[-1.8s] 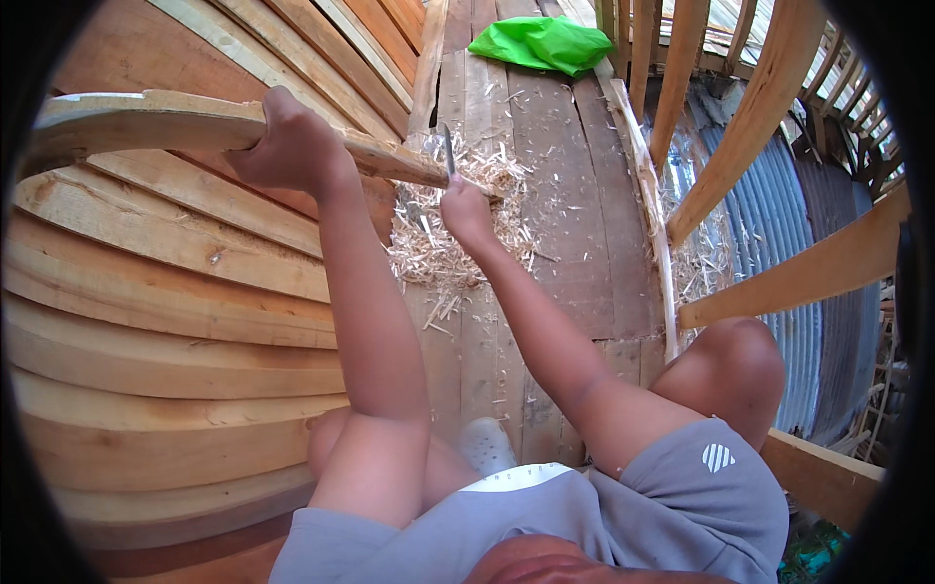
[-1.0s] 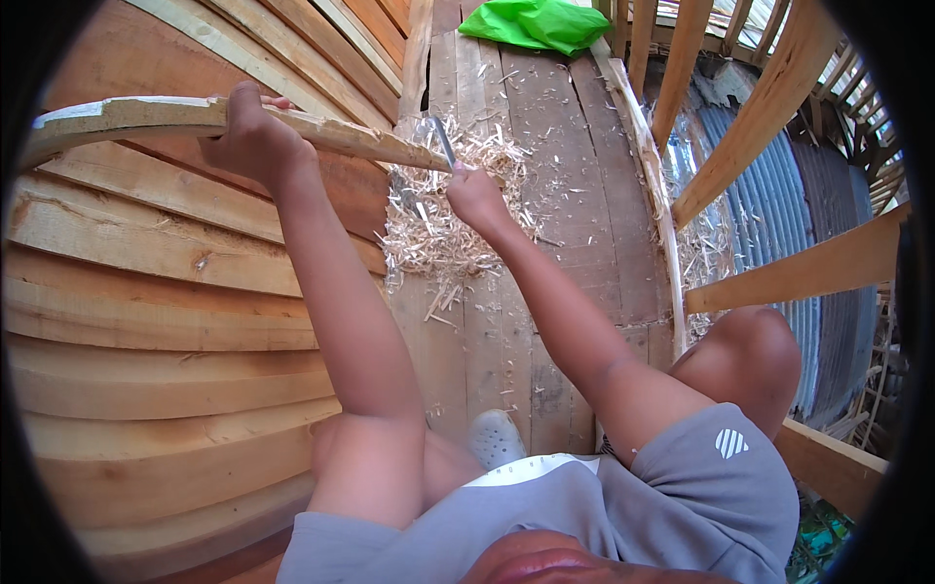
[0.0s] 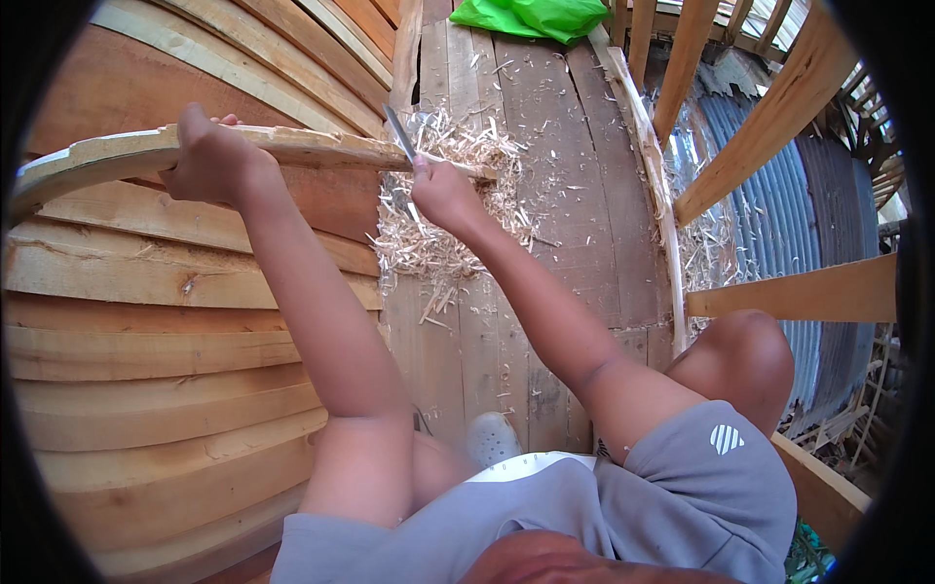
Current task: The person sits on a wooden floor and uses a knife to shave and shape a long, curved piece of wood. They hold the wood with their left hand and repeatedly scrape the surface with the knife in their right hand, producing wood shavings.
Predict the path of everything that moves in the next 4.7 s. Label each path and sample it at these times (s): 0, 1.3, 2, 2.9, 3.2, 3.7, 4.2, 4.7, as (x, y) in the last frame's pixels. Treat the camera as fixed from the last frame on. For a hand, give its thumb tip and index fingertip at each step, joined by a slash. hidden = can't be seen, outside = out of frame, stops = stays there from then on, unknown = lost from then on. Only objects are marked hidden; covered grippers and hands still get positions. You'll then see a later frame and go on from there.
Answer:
long curved piece of wood: (183, 146) (170, 121) (116, 111) (290, 191) (370, 268) (362, 294) (361, 292) (372, 296)
knife with dark handle: (406, 145) (449, 152) outside (512, 49) (527, 67) (458, 167) (441, 158) (447, 161)
left hand: (200, 113)/(193, 124) (237, 85)/(212, 90) (187, 51)/(156, 71) (471, 100)/(440, 57) (354, 196)/(440, 190) (356, 225)/(427, 216) (362, 238)/(405, 231) (360, 231)/(411, 230)
right hand: (425, 168)/(428, 195) (456, 158)/(458, 198) outside/(486, 33) (474, 64)/(483, 90) (490, 85)/(504, 106) (488, 178)/(503, 170) (471, 173)/(488, 173) (468, 175)/(503, 178)

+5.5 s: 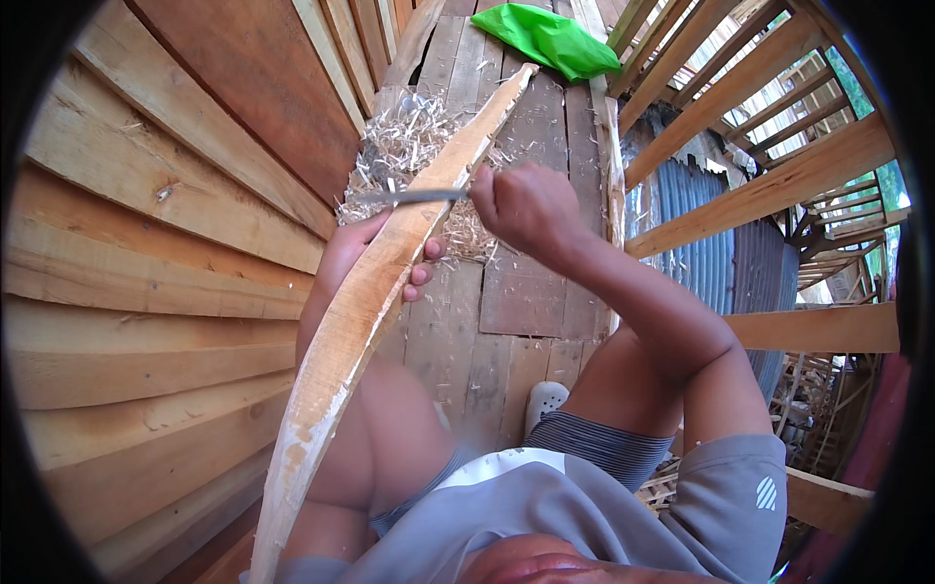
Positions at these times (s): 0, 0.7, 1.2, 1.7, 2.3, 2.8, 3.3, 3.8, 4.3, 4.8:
knife with dark handle: (443, 194) (440, 189) (461, 163) (491, 149) (472, 153) (473, 142) (466, 144) (473, 147) (490, 143) (489, 135)
left hand: (395, 205)/(435, 211) (392, 202)/(432, 209) (406, 204)/(444, 210) (407, 199)/(443, 214) (397, 193)/(441, 207) (384, 183)/(427, 199) (389, 190)/(430, 207) (387, 200)/(426, 214) (395, 204)/(434, 218) (399, 195)/(436, 210)
right hand: (480, 168)/(512, 203) (478, 164)/(508, 200) (489, 146)/(516, 184) (521, 141)/(539, 176) (505, 136)/(527, 173) (505, 132)/(525, 174) (492, 134)/(516, 169) (498, 133)/(519, 169) (505, 138)/(523, 172) (507, 131)/(524, 163)

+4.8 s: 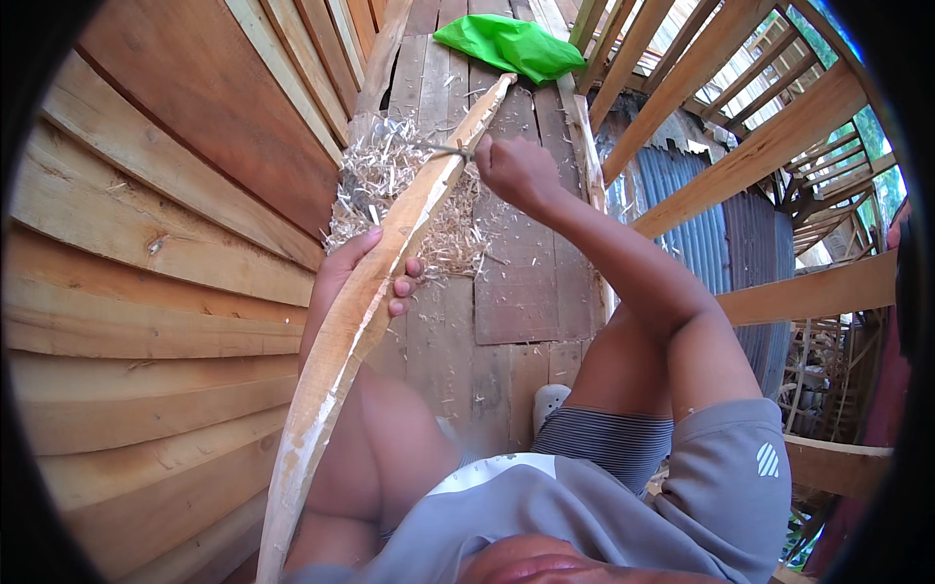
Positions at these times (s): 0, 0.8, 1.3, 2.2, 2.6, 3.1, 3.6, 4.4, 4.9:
long curved piece of wood: (371, 285) (374, 297) (380, 282) (380, 291) (383, 282) (406, 288) (408, 286) (403, 287) (397, 291)
knife with dark handle: (457, 152) (461, 158) (466, 149) (475, 154) (479, 161) (478, 165) (483, 152) (475, 156) (472, 152)
left hand: (374, 224)/(412, 232) (373, 241)/(413, 248) (378, 229)/(419, 237) (389, 235)/(422, 241) (389, 195)/(431, 233) (454, 208)/(454, 226) (452, 211)/(456, 226) (445, 208)/(452, 223) (440, 208)/(448, 222)
right hand: (473, 145)/(495, 174) (482, 145)/(502, 179) (493, 138)/(516, 172) (507, 138)/(520, 150) (495, 149)/(518, 176) (495, 174)/(521, 198) (507, 158)/(518, 168) (486, 162)/(504, 171) (484, 153)/(500, 180)

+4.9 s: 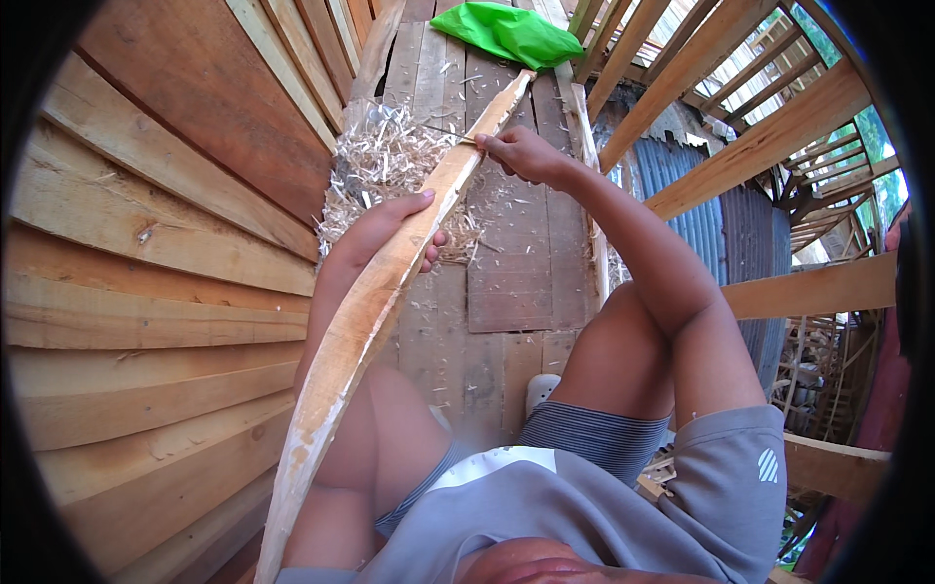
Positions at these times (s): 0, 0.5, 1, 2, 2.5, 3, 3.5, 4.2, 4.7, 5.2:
knife with dark handle: (466, 139) (550, 84) (459, 133) (478, 152) (478, 148) (473, 148) (445, 167) (473, 157) (475, 148) (483, 140)
left hand: (431, 194)/(439, 208) (431, 196)/(439, 209) (426, 190)/(440, 202) (413, 194)/(449, 208) (410, 199)/(445, 210) (412, 197)/(453, 205) (409, 196)/(438, 203) (403, 204)/(440, 218) (404, 200)/(442, 214) (408, 198)/(446, 209)
right hand: (478, 140)/(493, 167) (540, 89)/(528, 116) (479, 147)/(488, 145) (506, 148)/(521, 162) (513, 138)/(524, 159) (506, 130)/(527, 154) (480, 147)/(501, 169) (503, 145)/(517, 168) (508, 135)/(522, 158) (510, 128)/(532, 155)

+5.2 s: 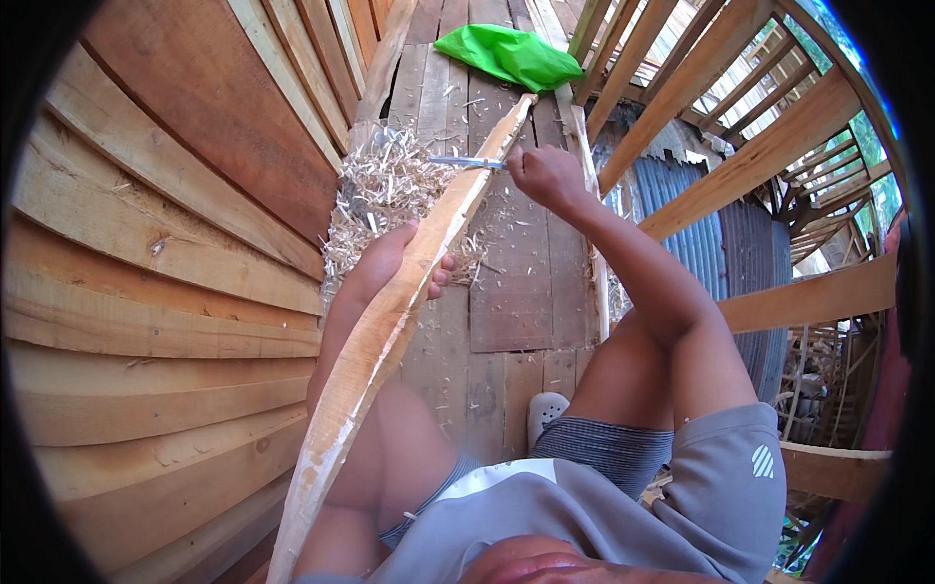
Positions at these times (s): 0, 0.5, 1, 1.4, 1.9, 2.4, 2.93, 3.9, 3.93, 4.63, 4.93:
long curved piece of wood: (397, 302) (399, 294) (402, 303) (399, 302) (401, 308) (403, 308) (404, 314) (394, 306) (397, 307) (409, 328) (407, 326)
knife with dark handle: (485, 164) (480, 166) (493, 141) (480, 177) (476, 172) (483, 167) (522, 158) (462, 183) (456, 194) (498, 177) (494, 177)
left hand: (413, 221)/(450, 232) (414, 217)/(451, 227) (424, 222)/(456, 224) (418, 219)/(453, 228) (430, 225)/(452, 235) (435, 220)/(460, 230) (431, 237)/(453, 246) (421, 225)/(448, 235) (422, 227)/(449, 237) (428, 248)/(458, 256) (427, 249)/(457, 259)
right hand: (512, 153)/(532, 178) (513, 152)/(528, 173) (515, 140)/(535, 162) (507, 158)/(521, 174) (509, 159)/(520, 176) (513, 147)/(528, 165) (535, 148)/(547, 171) (495, 167)/(515, 192) (500, 164)/(518, 186) (522, 170)/(530, 187) (523, 176)/(531, 186)

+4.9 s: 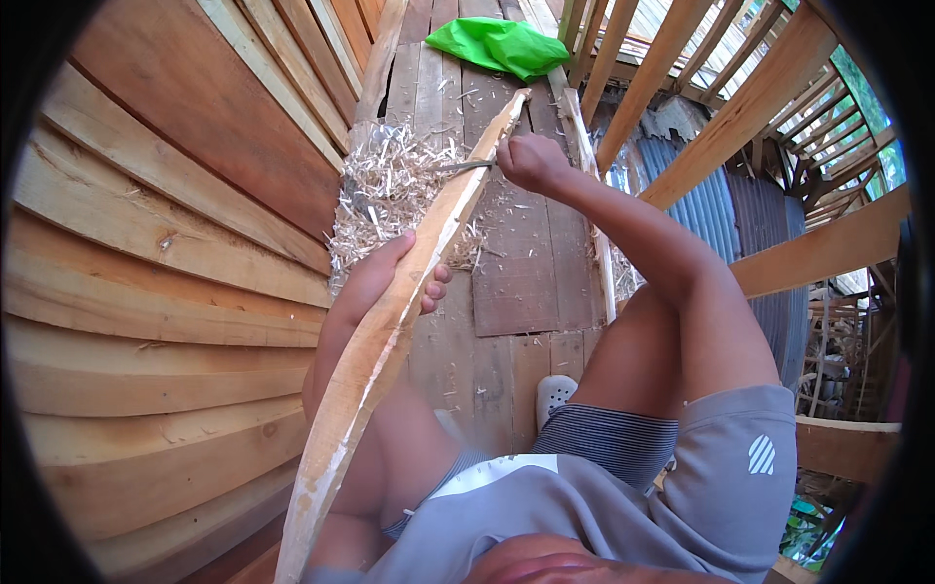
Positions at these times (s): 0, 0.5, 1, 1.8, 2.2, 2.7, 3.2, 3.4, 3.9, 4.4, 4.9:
long curved piece of wood: (394, 307) (379, 306) (368, 302) (369, 314) (374, 316) (381, 317) stops
knife with dark handle: (478, 164) (454, 193) (459, 174) (519, 107) (507, 131) (494, 154) (470, 156) (467, 159) (546, 126) (446, 135) (479, 152)
left hand: (407, 232)/(439, 240) (388, 240)/(417, 248) (375, 238)/(406, 243) (384, 237)/(415, 245) (390, 237)/(421, 247) (397, 237)/(426, 245) (397, 237)/(430, 247) (402, 238)/(431, 246) (398, 238)/(432, 248) (393, 237)/(426, 246) (390, 240)/(423, 249)
right hand: (505, 159)/(515, 168) (488, 161)/(506, 177) (485, 155)/(507, 179) (532, 112)/(546, 128) (508, 133)/(513, 151) (510, 144)/(517, 172) (482, 148)/(509, 173) (475, 157)/(510, 178) (554, 89)/(544, 122) (467, 145)/(484, 154) (481, 160)/(505, 173)

